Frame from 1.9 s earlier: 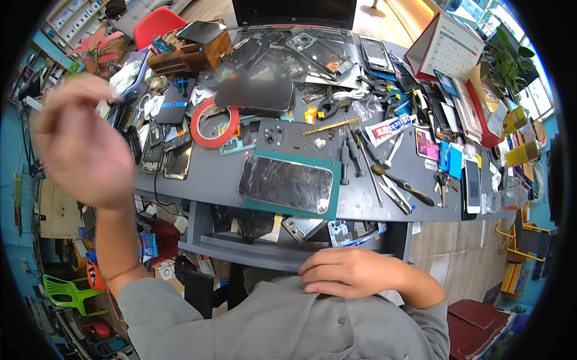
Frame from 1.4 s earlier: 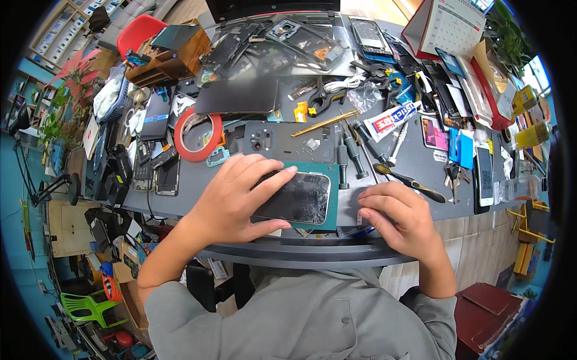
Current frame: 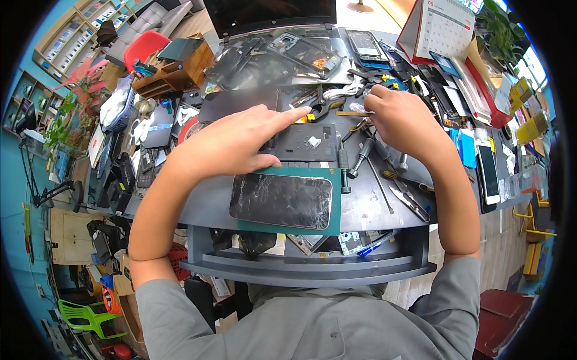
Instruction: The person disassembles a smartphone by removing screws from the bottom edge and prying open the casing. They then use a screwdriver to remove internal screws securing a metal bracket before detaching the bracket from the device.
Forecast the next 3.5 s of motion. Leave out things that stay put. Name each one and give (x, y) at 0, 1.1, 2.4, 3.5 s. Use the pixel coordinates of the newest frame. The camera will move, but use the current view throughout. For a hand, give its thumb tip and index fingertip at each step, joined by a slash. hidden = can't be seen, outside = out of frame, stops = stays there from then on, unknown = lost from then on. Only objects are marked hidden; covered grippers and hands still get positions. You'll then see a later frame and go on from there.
dark gray phone back cover: (296, 143) (279, 96) (182, 54) (226, 37)
white, red and blue tube: (374, 112) (379, 125) (377, 124) (384, 127)
left hand: (271, 162)/(309, 107) (253, 116)/(280, 48) (209, 91)/(193, 74) (231, 54)/(214, 42)
right hand: (377, 114)/(374, 109) (367, 111)/(367, 105) (370, 106)/(371, 101) (364, 114)/(364, 107)

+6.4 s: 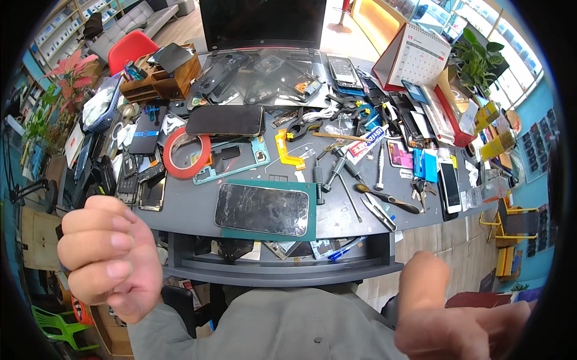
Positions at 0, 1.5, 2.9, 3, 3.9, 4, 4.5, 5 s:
silver precision screwdriver: (380, 167) (380, 167) (380, 167) (380, 167) (369, 190) (356, 192) (347, 193) (346, 195)
left hand: (122, 312)/(118, 266) (265, 239)/(271, 189) (252, 241)/(270, 187) (257, 239)/(275, 182) (257, 234)/(277, 174) stops

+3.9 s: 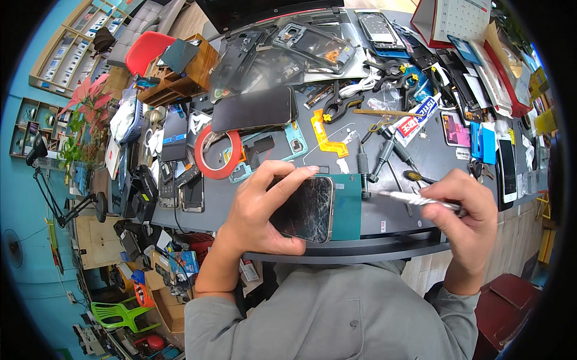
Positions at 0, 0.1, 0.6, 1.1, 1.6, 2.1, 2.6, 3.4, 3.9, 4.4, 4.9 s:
smartphone with cracked screen: (288, 208) (290, 207) (294, 204) (297, 203) (298, 205) (298, 204) (297, 203) (300, 203) stops
silver precision screwdriver: (417, 199) (401, 201) (392, 202) (391, 204) (393, 205) (394, 203) (391, 205) (398, 197) (353, 164) (356, 155) (359, 126)
left hand: (297, 232)/(313, 170) (297, 231)/(311, 169) (298, 228)/(316, 167) (300, 228)/(317, 169) (303, 227)/(316, 171) (302, 227)/(315, 171) (304, 228)/(315, 170) (302, 225)/(317, 170) stops
right hand: (422, 209)/(426, 190) (408, 213)/(412, 195) (397, 209)/(398, 195) (396, 210)/(396, 197) (392, 217)/(392, 192) (392, 211)/(392, 188) (395, 215)/(392, 192) (404, 207)/(401, 191) (354, 207)/(351, 194) (355, 206)/(351, 195) (354, 167)/(353, 159)

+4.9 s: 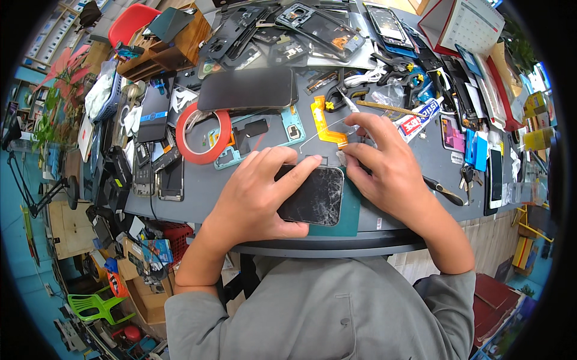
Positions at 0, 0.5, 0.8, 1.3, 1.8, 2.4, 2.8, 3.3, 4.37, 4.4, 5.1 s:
silver precision screwdriver: (360, 118) (409, 186) (397, 201) (396, 205) (394, 206) (398, 202) (399, 202) (398, 203) (352, 158) (352, 158) (350, 113)
right hand: (353, 161)/(353, 152) (409, 196)/(418, 184) (397, 210)/(409, 196) (396, 213)/(408, 198) (392, 211)/(395, 199) (395, 217)/(398, 182) (393, 220)/(398, 179) (398, 209)/(397, 187) (350, 207)/(354, 194) (350, 207)/(353, 194) (351, 156)/(354, 151)

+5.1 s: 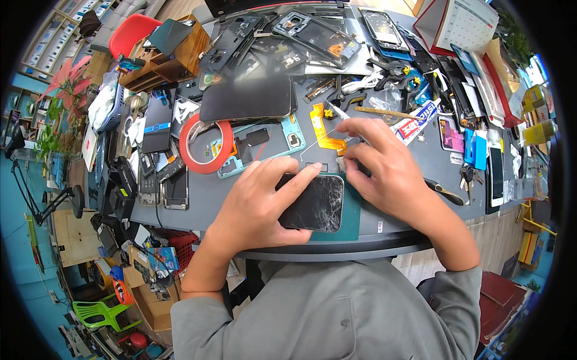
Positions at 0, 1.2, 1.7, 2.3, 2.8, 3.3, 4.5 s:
smartphone with cracked screen: (300, 202) (313, 207) (310, 206) (309, 203) (307, 200) (308, 201) (306, 205)
silver precision screwdriver: (347, 120) (438, 146) (438, 151) stops
small thin metal pry blade: hidden hidden hidden hidden hidden (417, 156) (326, 174)
left hand: (300, 225)/(319, 167) (311, 240)/(313, 177) (287, 233)/(278, 174) (298, 234)/(304, 182) (294, 228)/(297, 174) (297, 232)/(295, 173) (302, 241)/(300, 189)
right hand: (351, 162)/(353, 157) (434, 175)/(434, 156) (459, 177)/(465, 166) (457, 164)/(463, 153) (459, 166)/(463, 153) (422, 162)/(422, 150) (341, 185)/(329, 170)

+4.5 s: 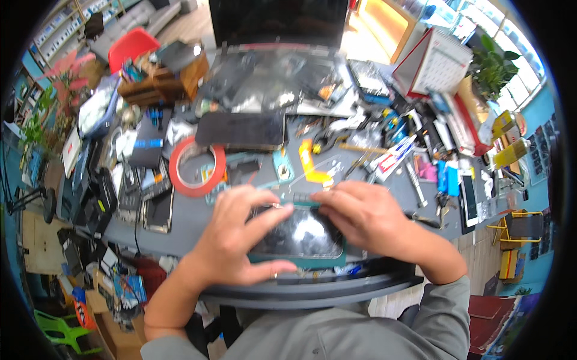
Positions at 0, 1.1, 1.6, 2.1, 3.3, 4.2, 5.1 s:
left hand: (291, 267)/(293, 214) (367, 345)/(379, 335) (282, 259)/(288, 199) (280, 262)/(286, 200) (281, 263)/(284, 203) (280, 263)/(283, 204) (272, 240)/(286, 196)
right hand: (328, 213)/(318, 199) (328, 209)/(333, 199) (328, 209)/(333, 202) (332, 211)/(336, 201) (326, 207)/(333, 200) (326, 212)/(334, 205) (330, 210)/(338, 204)

